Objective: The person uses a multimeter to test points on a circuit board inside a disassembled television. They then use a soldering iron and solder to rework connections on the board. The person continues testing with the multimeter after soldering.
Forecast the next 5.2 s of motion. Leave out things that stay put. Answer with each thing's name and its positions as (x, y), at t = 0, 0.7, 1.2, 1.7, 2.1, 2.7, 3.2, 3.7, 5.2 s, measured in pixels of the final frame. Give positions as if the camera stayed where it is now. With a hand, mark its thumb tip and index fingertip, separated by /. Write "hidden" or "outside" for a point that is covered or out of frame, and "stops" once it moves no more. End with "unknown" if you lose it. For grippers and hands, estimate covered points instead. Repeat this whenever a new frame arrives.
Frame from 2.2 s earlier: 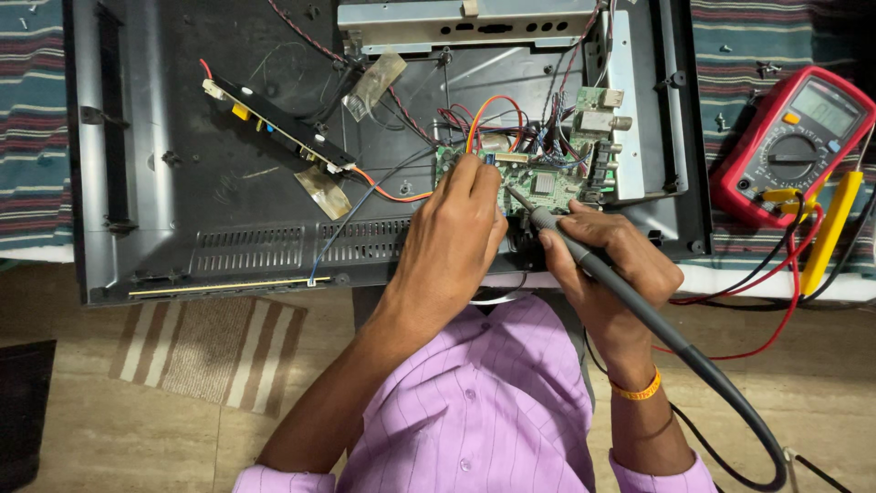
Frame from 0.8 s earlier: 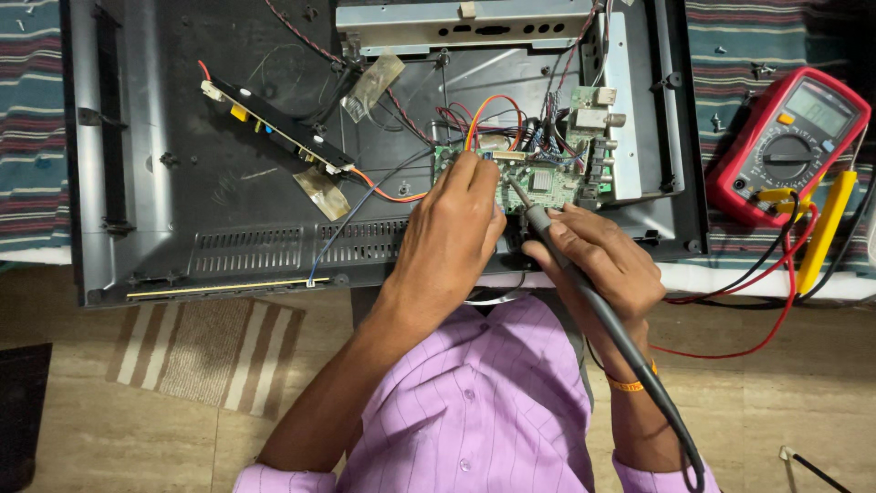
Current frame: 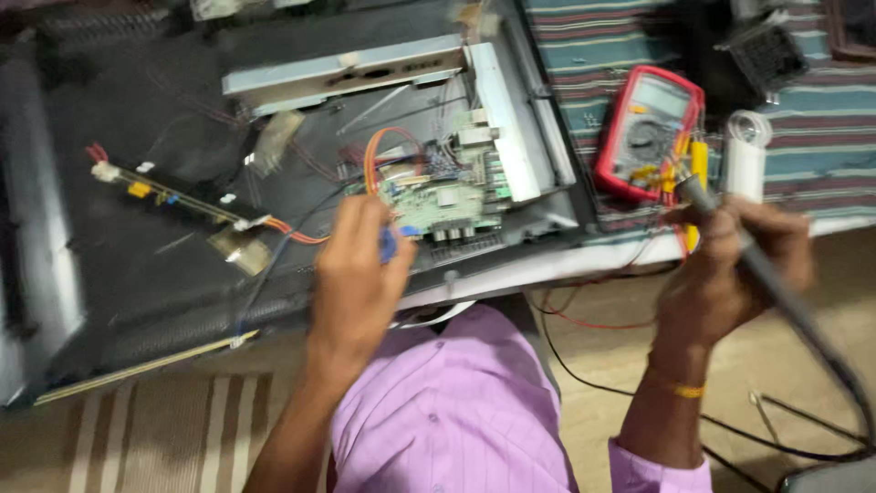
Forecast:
grey soldering iron: (750, 253) (827, 84) outside outside outside outside (687, 24) hidden hidden
blue solder spool: (387, 244) (519, 335) (536, 315) (855, 236) (812, 148) stops
black soldering iron stand: (750, 48) (750, 48) (750, 48) (750, 48) (750, 48) (750, 48) (731, 34) (764, 20) (781, 42)
left hand: (403, 235)/(389, 216) (587, 348)/(569, 332) (602, 314)/(595, 281) (642, 388)/(628, 317) (560, 381)/(558, 352) (572, 383)/(565, 362) (570, 389)/(563, 372) (595, 377)/(587, 352) (544, 364)/(543, 346)

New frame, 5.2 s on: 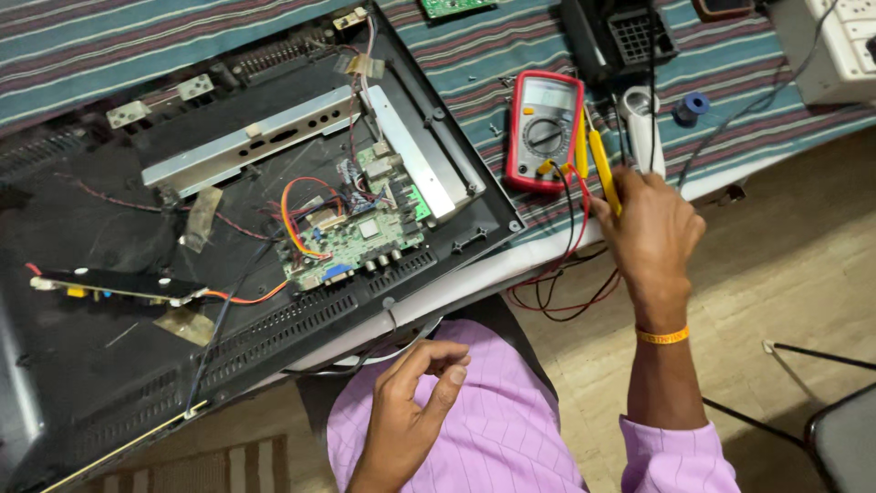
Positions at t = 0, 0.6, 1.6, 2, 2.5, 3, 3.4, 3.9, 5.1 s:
yellow probe with red lead: (582, 148) (617, 227) (208, 380) (216, 373) (212, 370) (215, 371) (211, 371) (217, 367) (219, 368)
yellow probe with black lead: (604, 173) (659, 258) (440, 288) (397, 306) (367, 292) (390, 272) (372, 272) stops
left hand: (462, 369)/(462, 352) (462, 365)/(444, 323) (204, 374)/(206, 336) (204, 362)/(210, 335) (208, 356)/(201, 340) (213, 351)/(208, 345) (214, 344)/(206, 339) (227, 334)/(216, 330) (225, 337)/(214, 331)
right hand: (593, 203)/(617, 184) (663, 294)/(664, 267) (462, 332)/(453, 247) (389, 306)/(378, 280) (350, 290)/(350, 261) (356, 256)/(359, 238) (337, 260)/(346, 255) stops

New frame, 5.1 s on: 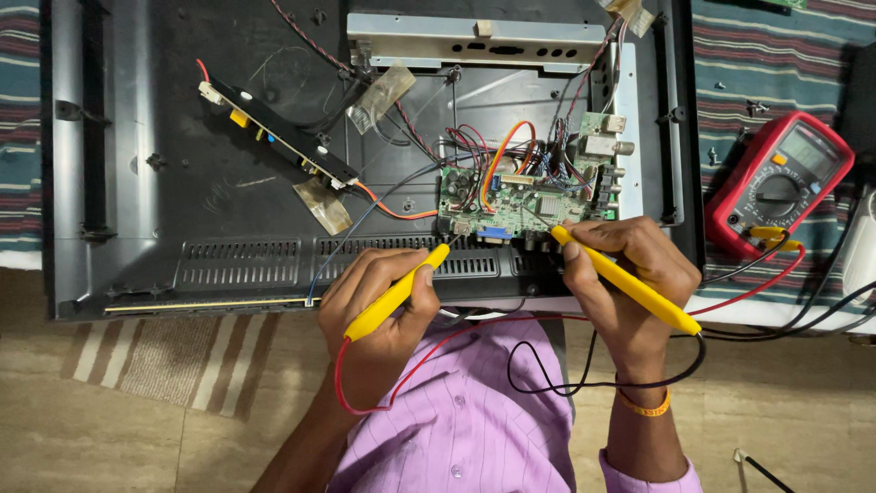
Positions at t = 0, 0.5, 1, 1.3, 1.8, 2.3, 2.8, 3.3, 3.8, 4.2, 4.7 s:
yellow probe with black lead: (627, 279) (625, 280) (618, 295) (601, 290) stops
right hand: (570, 238)/(586, 241) (570, 239)/(585, 241) (563, 249)/(581, 251) (551, 247)/(570, 249) stops

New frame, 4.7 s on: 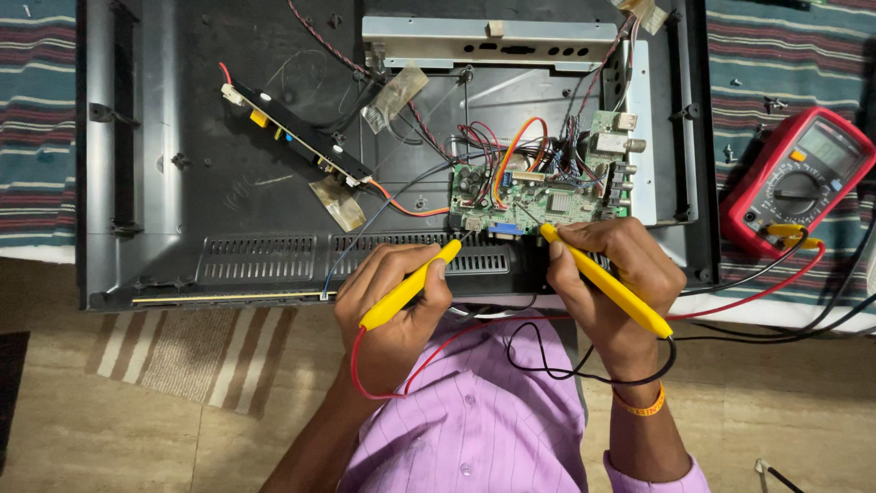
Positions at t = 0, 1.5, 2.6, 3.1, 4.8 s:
yellow probe with black lead: (606, 281) (613, 276) (633, 316) (655, 314) (695, 303)
left hand: (440, 262)/(430, 252) (441, 264)/(431, 252) (442, 266)/(432, 253) (445, 264)/(436, 251) (457, 263)/(452, 249)
right hand: (557, 240)/(572, 240) (564, 235)/(580, 232) (601, 257)/(619, 241) (621, 258)/(633, 260) (635, 250)/(650, 260)

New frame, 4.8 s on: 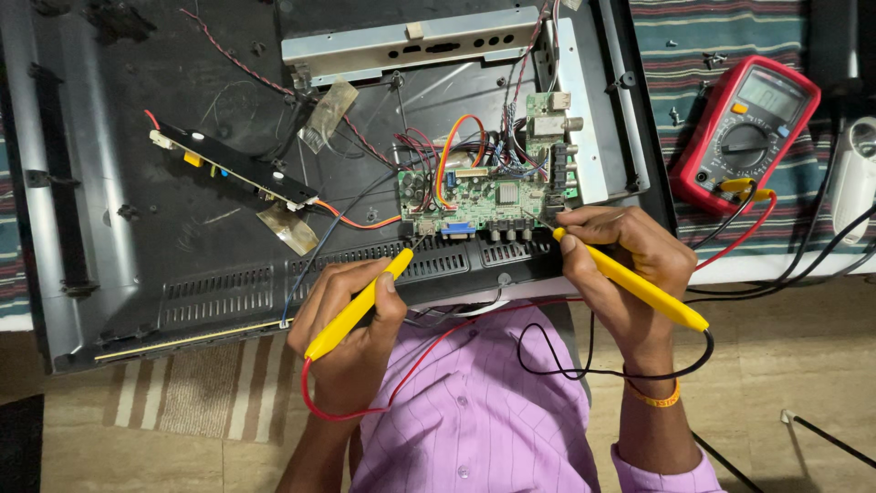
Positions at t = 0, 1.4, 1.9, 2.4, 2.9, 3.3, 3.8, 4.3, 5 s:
yellow probe with black lead: (631, 279) (637, 282) (628, 266) (627, 259) (622, 260) (619, 259) (607, 273) (596, 274) (592, 277)
right hand: (568, 235)/(584, 242) (575, 236)/(586, 243) (571, 216)/(583, 216) (570, 211)/(581, 212) (567, 209)/(578, 210) (564, 211)/(575, 209) (561, 213)/(577, 220) (555, 214)/(573, 222) (554, 216)/(570, 221)

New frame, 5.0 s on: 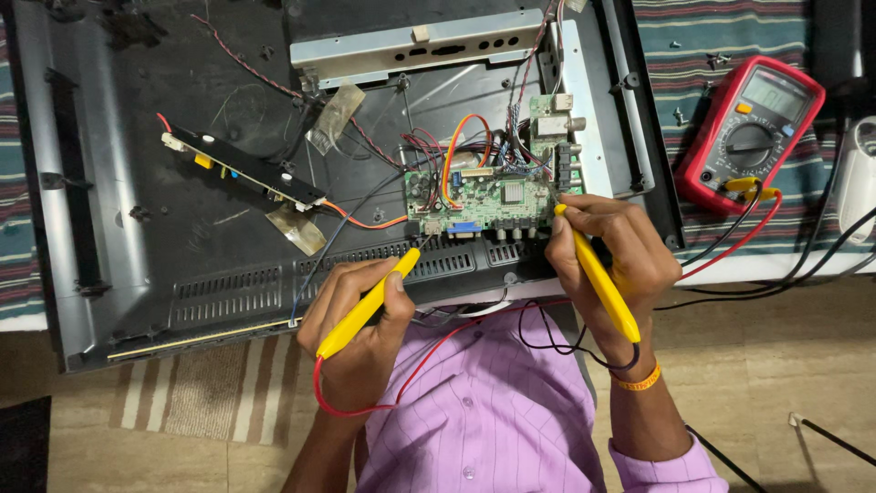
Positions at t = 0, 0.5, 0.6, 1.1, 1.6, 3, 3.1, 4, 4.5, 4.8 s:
yellow probe with black lead: (598, 274) (605, 277) (629, 281) (650, 203) (683, 73) (658, 83) (658, 83) (658, 89) (762, 155) (711, 237)
right hand: (560, 215)/(576, 219) (566, 219)/(581, 224) (582, 215)/(594, 225) (603, 158)/(615, 143) (620, 85)/(614, 96) (588, 98)/(594, 101) (588, 98)/(594, 101) (590, 96)/(595, 104) (684, 124)/(655, 124) (635, 206)/(618, 187)

